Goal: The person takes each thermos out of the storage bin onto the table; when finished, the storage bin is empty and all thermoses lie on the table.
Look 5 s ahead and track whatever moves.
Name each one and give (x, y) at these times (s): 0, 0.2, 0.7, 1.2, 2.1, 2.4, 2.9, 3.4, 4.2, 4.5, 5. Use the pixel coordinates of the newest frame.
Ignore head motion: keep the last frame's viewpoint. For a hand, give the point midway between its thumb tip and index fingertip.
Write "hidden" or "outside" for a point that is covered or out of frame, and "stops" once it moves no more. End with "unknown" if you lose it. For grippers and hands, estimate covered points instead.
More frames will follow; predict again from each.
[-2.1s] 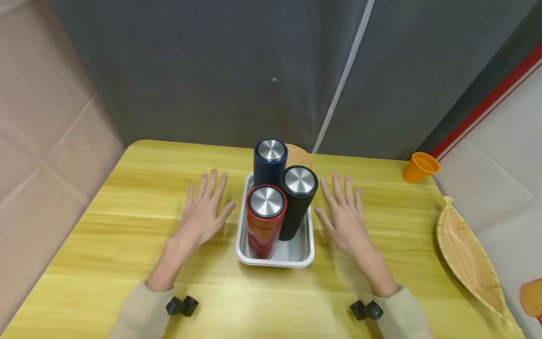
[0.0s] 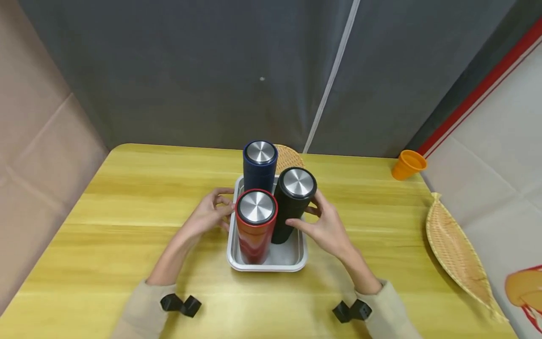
black thermos: (292, 204) (292, 204) (293, 199) (298, 188) (320, 164) (337, 158) (333, 167) (326, 173) stops
right hand: (292, 203) (293, 203) (294, 199) (299, 187) (323, 161) (340, 155) (337, 162) (330, 168) (328, 168) (327, 169) (329, 175)

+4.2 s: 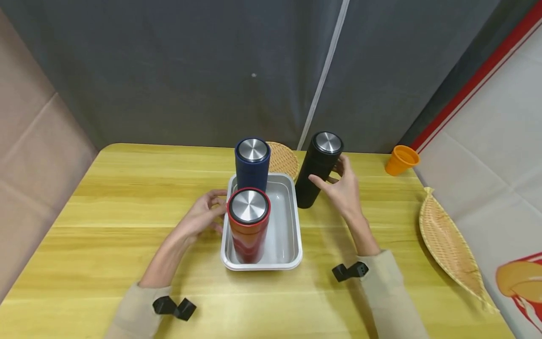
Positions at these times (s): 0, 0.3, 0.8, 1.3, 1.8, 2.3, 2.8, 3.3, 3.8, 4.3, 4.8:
red thermos: (249, 228) (249, 228) (249, 228) (249, 228) (249, 228) (249, 228) (249, 228) (250, 227) (250, 227) (259, 217) (267, 205)
right hand: (322, 165) (321, 166) (323, 172) (327, 181) (322, 195) (286, 215) (259, 226) (253, 223) (253, 224) (262, 212) (270, 201)

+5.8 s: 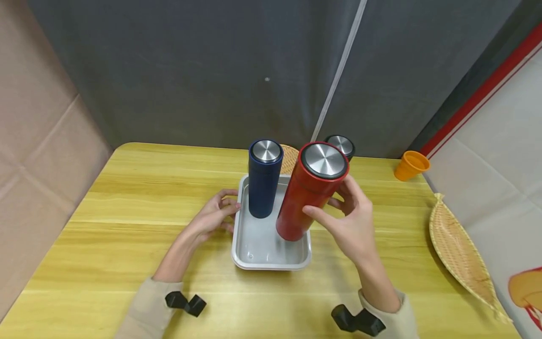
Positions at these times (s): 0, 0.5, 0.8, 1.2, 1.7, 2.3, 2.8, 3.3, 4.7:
red thermos: (309, 191) (329, 188) (336, 186) (347, 183) (352, 184) (359, 185) (361, 183) (360, 182) (358, 177)
right hand: (316, 186) (335, 184) (342, 183) (354, 179) (360, 179) (365, 180) (370, 177) (369, 176) (367, 170)

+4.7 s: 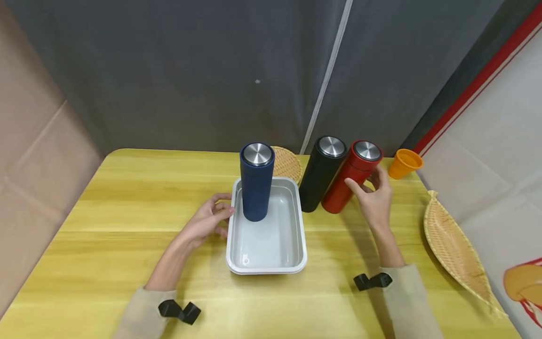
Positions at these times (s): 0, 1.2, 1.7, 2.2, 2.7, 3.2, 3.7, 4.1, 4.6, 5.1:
right hand: (360, 169) (361, 172) (364, 178) (362, 188) (353, 196) (329, 197) (304, 192) (288, 184) (266, 177) (256, 173)

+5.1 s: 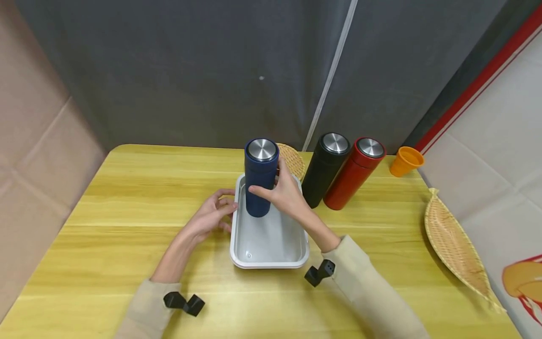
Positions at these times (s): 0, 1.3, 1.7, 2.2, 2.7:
navy blue thermos: (260, 177) (261, 177) (263, 178) (271, 177) (279, 177)
right hand: (260, 169) (259, 170) (261, 172) (268, 173) (277, 174)

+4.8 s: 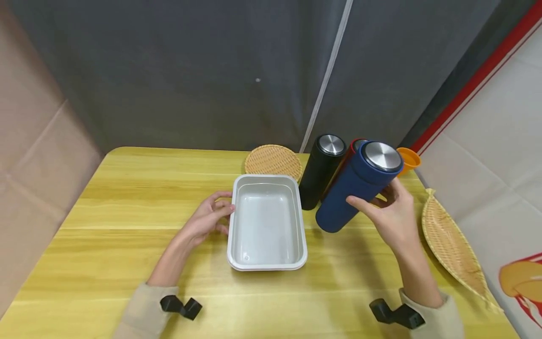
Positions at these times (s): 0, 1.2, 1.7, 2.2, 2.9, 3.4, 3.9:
navy blue thermos: (357, 186) (381, 190) (388, 183) (384, 178) stops
right hand: (360, 182) (385, 187) (394, 178) (388, 173) stops

